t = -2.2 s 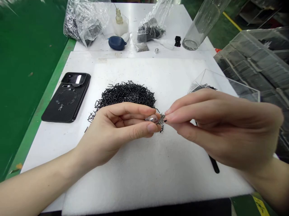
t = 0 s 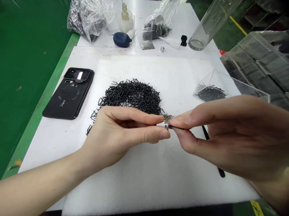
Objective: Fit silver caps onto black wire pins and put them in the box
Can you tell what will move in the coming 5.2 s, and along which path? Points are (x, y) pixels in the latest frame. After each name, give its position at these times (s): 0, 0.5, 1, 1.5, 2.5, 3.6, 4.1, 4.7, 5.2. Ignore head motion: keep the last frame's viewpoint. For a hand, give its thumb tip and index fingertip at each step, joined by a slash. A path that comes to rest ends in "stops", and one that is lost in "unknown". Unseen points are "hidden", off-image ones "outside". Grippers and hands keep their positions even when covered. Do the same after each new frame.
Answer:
small silver metal holder block: (163, 125) (164, 128) (164, 126) (165, 127) (165, 127) (166, 134) (166, 133) (166, 130) (166, 129)
black wire pin: (176, 128) (177, 130) (180, 128) (180, 127) (179, 127) (178, 136) (182, 134) (182, 132) (185, 128)
left hand: (183, 144)/(165, 122) (180, 147)/(165, 125) (170, 139)/(166, 125) (184, 152)/(167, 124) (178, 144)/(167, 122) (183, 152)/(176, 131) (171, 145)/(175, 130) (171, 145)/(172, 128) (171, 142)/(173, 125)
right hand: (177, 124)/(177, 129) (176, 124)/(184, 132) (174, 125)/(185, 133) (172, 126)/(184, 131) (176, 123)/(184, 129) (182, 125)/(197, 145) (175, 129)/(183, 146) (175, 127)/(189, 137) (177, 124)/(191, 130)

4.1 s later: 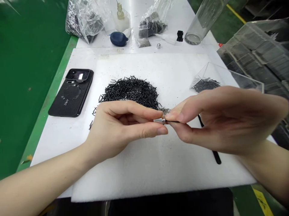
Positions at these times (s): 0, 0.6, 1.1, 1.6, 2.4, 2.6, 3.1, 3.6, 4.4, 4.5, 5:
small silver metal holder block: (159, 121) (160, 120) (159, 118) (159, 129) (158, 141) (158, 141) (158, 141) (158, 141) (155, 126) (155, 124) (152, 112)
black wire pin: (174, 122) (174, 120) (177, 116) (183, 104) (181, 102) (182, 106) (221, 74) hidden hidden hidden hidden
black tweezers: (206, 136) (206, 136) (206, 136) (206, 136) (206, 136) (206, 136) (206, 136) (206, 136) (212, 103) (191, 111) (224, 86)
left hand: (166, 133)/(166, 117) (166, 133)/(165, 116) (166, 131)/(165, 113) (165, 147)/(168, 156) (155, 132)/(195, 108) (149, 130)/(197, 109) (149, 129)/(170, 86) (151, 140)/(169, 132) (129, 81)/(119, 74) (129, 79)/(116, 74) (160, 115)/(164, 94)
right hand: (169, 118)/(175, 132) (169, 117)/(180, 123) (171, 114)/(182, 117) (172, 108)/(188, 99) (175, 109)/(192, 105) (175, 110)/(194, 112) (218, 77)/(239, 73) (264, 73)/(246, 68) (187, 119)/(169, 117) (155, 120)/(151, 122) (178, 107)/(178, 108)

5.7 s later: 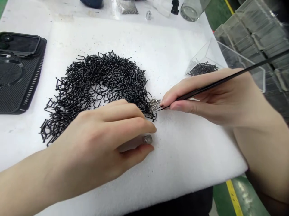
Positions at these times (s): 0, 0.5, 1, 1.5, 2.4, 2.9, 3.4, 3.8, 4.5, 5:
small silver metal holder block: (148, 139) (148, 139) (148, 140) (148, 139) (148, 140) (148, 140) (149, 141) (149, 133) stops
black tweezers: (224, 80) (225, 80) (220, 84) (219, 84) (216, 84) (211, 86) (210, 87) (210, 99) (212, 84) (213, 88)
left hand: (146, 136)/(151, 137) (145, 137)/(145, 141) (144, 134)/(143, 140) (146, 137)/(143, 142) (147, 136)/(144, 142) (149, 136)/(144, 143) (149, 133)/(143, 141) (146, 129)/(143, 136) (144, 131)/(139, 137) (144, 131)/(139, 137)
right hand: (163, 113)/(162, 106) (165, 112)/(163, 107) (165, 109)/(163, 106) (165, 111)/(165, 106) (164, 109)/(163, 108) (162, 105)/(162, 110) (161, 106)/(162, 110) (165, 114)/(167, 118) (161, 105)/(160, 110) (160, 107)/(159, 108)

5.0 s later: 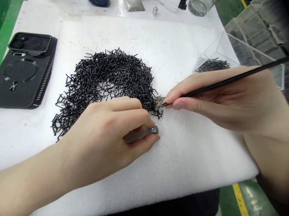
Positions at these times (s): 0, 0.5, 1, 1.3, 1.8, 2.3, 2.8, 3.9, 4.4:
black tweezers: (226, 82) (228, 79) (223, 85) (225, 82) (211, 107) (207, 112) (207, 113) (220, 82) (217, 85)
left hand: (150, 128)/(145, 134) (149, 127)/(145, 133) (151, 129)/(149, 133) (151, 126)/(145, 134) (149, 121)/(143, 132) (151, 126)/(140, 135) (150, 125)/(142, 134) (149, 124)/(144, 131) (144, 123)/(143, 129)
right hand: (166, 103)/(165, 104) (167, 103)/(166, 109) (165, 105)/(164, 107) (167, 104)/(169, 105) (167, 127)/(167, 128) (165, 131)/(165, 131) (167, 132)/(168, 133) (168, 104)/(168, 109) (169, 105)/(167, 109)

